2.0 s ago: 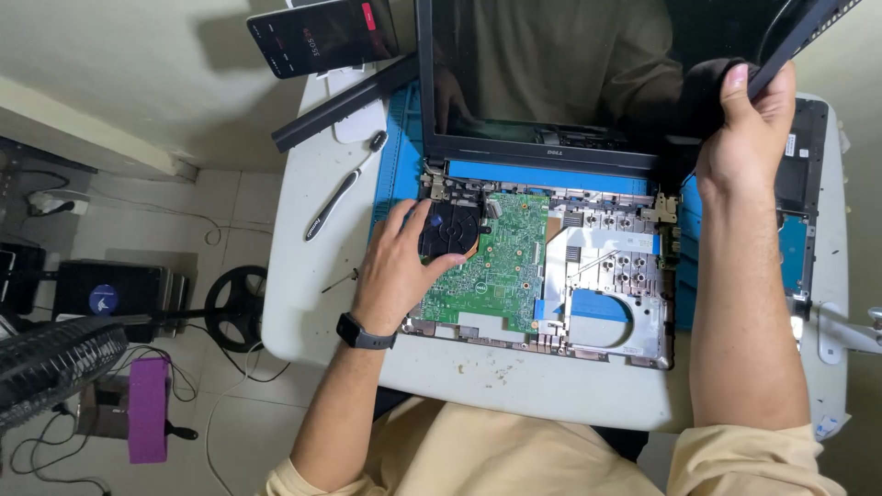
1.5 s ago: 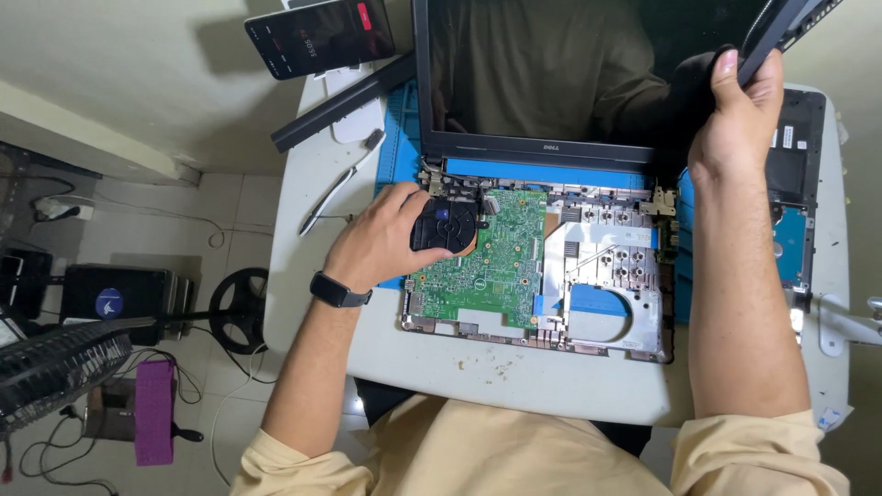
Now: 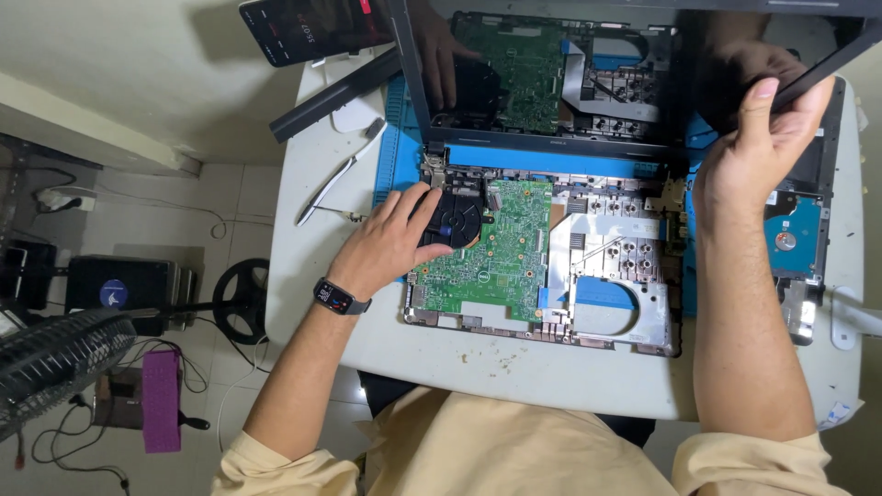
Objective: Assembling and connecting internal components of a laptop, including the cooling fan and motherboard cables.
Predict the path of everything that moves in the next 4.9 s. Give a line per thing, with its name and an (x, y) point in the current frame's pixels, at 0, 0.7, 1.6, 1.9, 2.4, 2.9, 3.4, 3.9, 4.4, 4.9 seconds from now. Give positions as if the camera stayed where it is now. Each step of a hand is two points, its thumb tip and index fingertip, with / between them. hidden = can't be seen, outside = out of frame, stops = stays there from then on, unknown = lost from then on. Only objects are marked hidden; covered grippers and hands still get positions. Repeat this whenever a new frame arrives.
blue-capped precision screwdriver: (386, 220) (380, 216) (384, 214) (382, 213) (350, 218) (379, 232) (378, 231) (378, 231) (380, 232) (340, 254)
Dell laptop screen lid: (599, 74) (584, 82) (586, 85) (583, 84) (585, 77) (579, 77) (579, 76) (579, 75) (580, 76) (571, 81)
left hand: (450, 250)/(436, 188) (446, 251)/(436, 184) (459, 235)/(448, 189) (460, 238)/(449, 189) (400, 214)/(406, 187) (430, 234)/(442, 199) (431, 234)/(442, 198) (432, 234)/(442, 199) (431, 235)/(442, 199) (361, 241)/(386, 215)
right hand: (766, 83)/(793, 48) (764, 83)/(799, 47) (764, 84)/(788, 52) (762, 84)/(786, 52) (761, 81)/(770, 56) (763, 78)/(768, 58) (762, 77)/(761, 62) (761, 78)/(766, 60) (765, 80)/(768, 62) (764, 80)/(752, 53)

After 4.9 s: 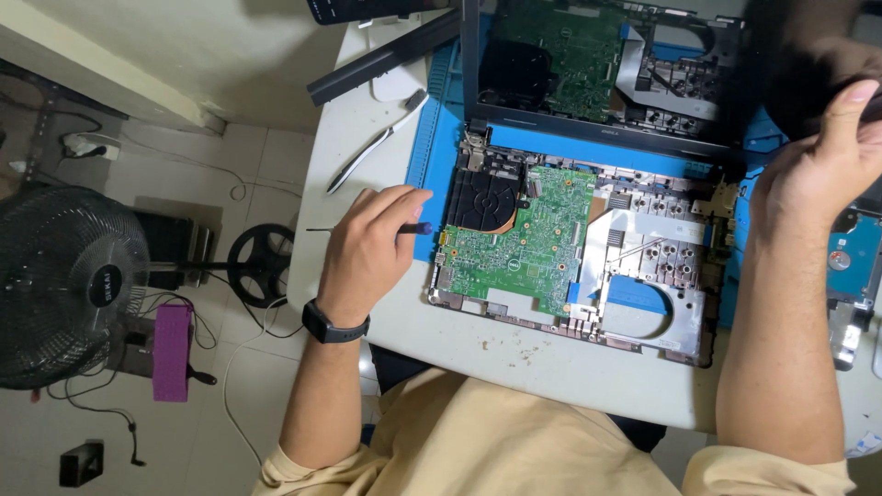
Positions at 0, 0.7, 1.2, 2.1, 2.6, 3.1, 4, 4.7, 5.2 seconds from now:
blue-capped precision screwdriver: (375, 229) (410, 226) (412, 225) (412, 223) (415, 218) (418, 217) (445, 254) (468, 247) (470, 250)
Dell laptop screen lid: (637, 69) (641, 65) (644, 67) (652, 57) (646, 47) (647, 41) stops
left hand: (397, 218)/(426, 193) (457, 228)/(484, 200) (455, 227)/(486, 199) (457, 224)/(486, 199) (460, 220)/(485, 199) (464, 224)/(487, 198) (378, 277)/(423, 263) (448, 244)/(446, 244) (451, 248)/(450, 246)
right hand: (861, 85)/(849, 54) (862, 83)/(859, 59) (863, 78)/(844, 65) (853, 56)/(852, 47) (842, 45)/(845, 41) (836, 37)/(845, 43) (539, 258)/(532, 242) (545, 253)/(545, 246) (548, 249)/(541, 239)

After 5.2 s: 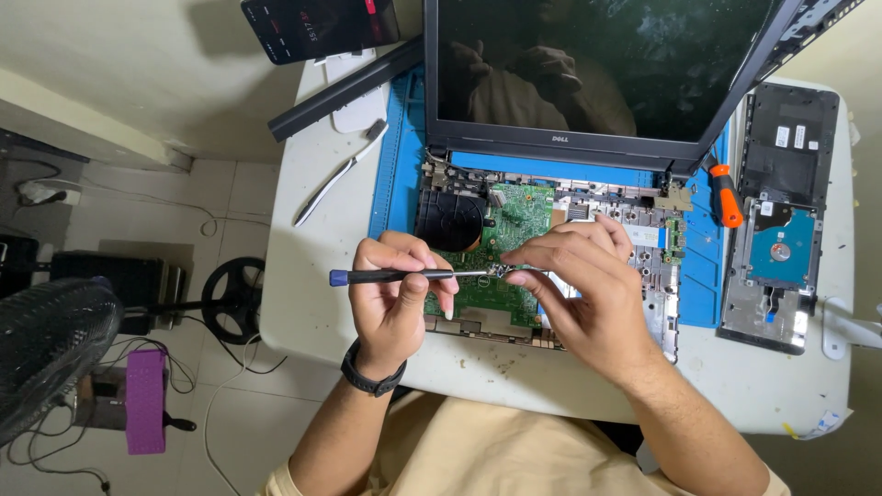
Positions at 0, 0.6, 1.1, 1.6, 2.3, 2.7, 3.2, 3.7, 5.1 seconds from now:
blue-capped precision screwdriver: (434, 274) (437, 279) (468, 292) (472, 292) (468, 289) (441, 273) (434, 275) (432, 276) (350, 236)
left hand: (414, 274)/(415, 271) (423, 281)/(421, 279) (477, 308)/(466, 299) (483, 320)/(474, 315) (469, 316)/(455, 307) (408, 287)/(408, 282) (382, 282)/(386, 282) (382, 284)/(384, 282) (314, 249)/(312, 247)
right hand: (508, 267)/(501, 258) (508, 276)/(502, 271) (507, 263)/(504, 260) (510, 263)/(513, 262) (531, 259)/(522, 267) (587, 238)/(577, 237) (567, 240)/(563, 240) (562, 239)/(557, 239) (740, 57)/(744, 61)

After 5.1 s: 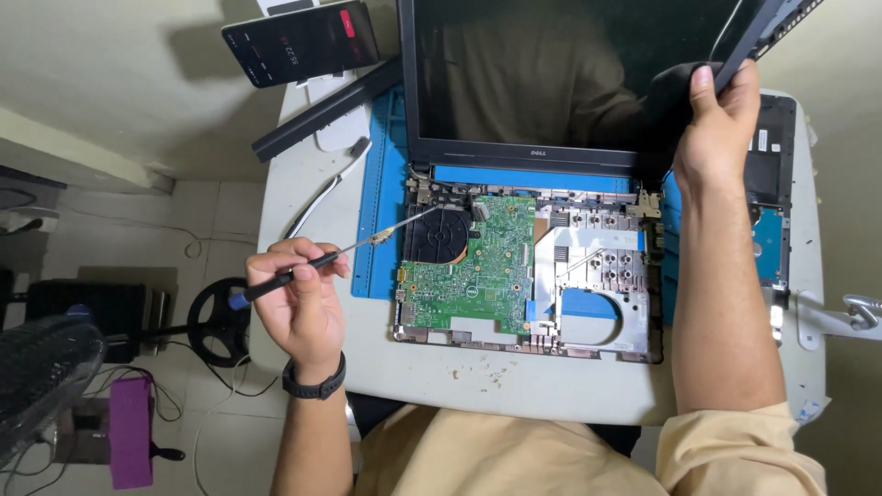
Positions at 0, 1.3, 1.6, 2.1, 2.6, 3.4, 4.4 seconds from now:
blue-capped precision screwdriver: (338, 254) (371, 254) (372, 252) (382, 240) (379, 243) (384, 239) (374, 194)
Dell laptop screen lid: (558, 69) (569, 89) stops
left hand: (303, 269)/(301, 266) (429, 265)/(443, 223) (438, 263)/(443, 224) (446, 252)/(446, 222) (437, 257)/(445, 226) (397, 231)/(411, 222) (369, 183)/(377, 189)
right hand: (702, 69)/(705, 72) (728, 105)/(735, 85) (728, 98)/(739, 82) (731, 103)/(741, 86) (730, 106)/(740, 90) (729, 107)/(736, 85) (731, 107)/(748, 82)

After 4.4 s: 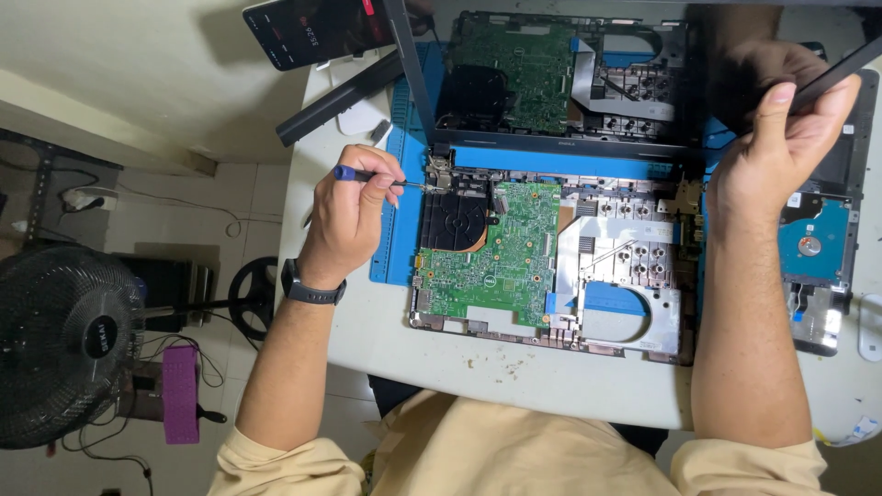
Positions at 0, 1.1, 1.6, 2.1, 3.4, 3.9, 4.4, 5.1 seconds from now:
blue-capped precision screwdriver: (386, 180) (393, 173) (423, 154) (431, 147) (438, 149) (442, 151) (438, 150) (432, 144)
left hand: (381, 170)/(389, 176) (394, 166)/(395, 176) (437, 162)/(417, 126) (462, 165)/(423, 122) (463, 148)/(436, 125) (442, 141)/(442, 120) (437, 143)/(436, 121) (442, 139)/(426, 113)

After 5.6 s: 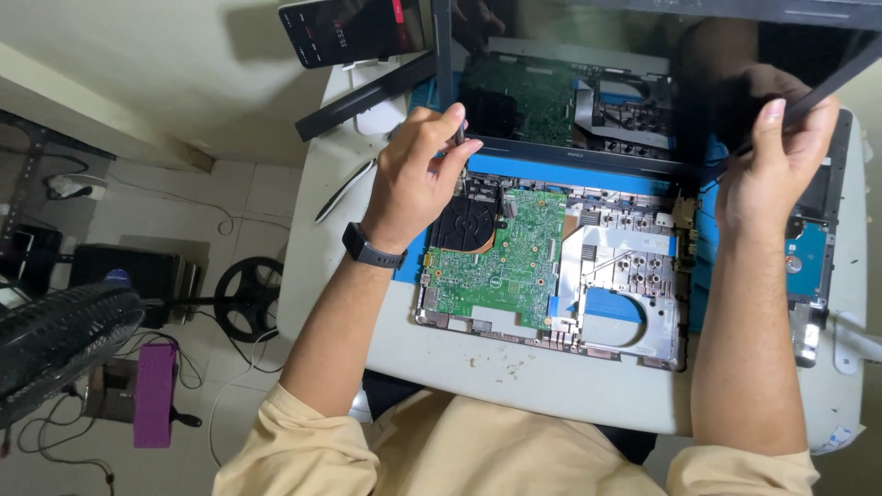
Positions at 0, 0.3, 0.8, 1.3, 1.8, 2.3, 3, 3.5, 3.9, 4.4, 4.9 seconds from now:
blue-capped precision screwdriver: (460, 142) (454, 141) (451, 150) (474, 206) (489, 225) (485, 224) (454, 235) (458, 235) (459, 236) (444, 244) (459, 200)
left hand: (473, 143)/(461, 114) (467, 147)/(448, 118) (465, 153)/(443, 129) (448, 186)/(382, 167) (468, 216)/(402, 198) (454, 215)/(390, 200) (410, 218)/(359, 212) (413, 216)/(365, 211) (410, 221)/(361, 217) (443, 238)/(347, 230) (462, 204)/(400, 168)
right hand: (770, 101)/(775, 84) (761, 103)/(772, 88) (762, 104)/(781, 88) (541, 239)/(552, 207) (538, 243)/(545, 235) (563, 241)/(560, 244) (548, 254)/(570, 244) (551, 252)/(580, 239) (555, 250)/(585, 238) (542, 250)/(566, 229) (512, 258)/(513, 231)

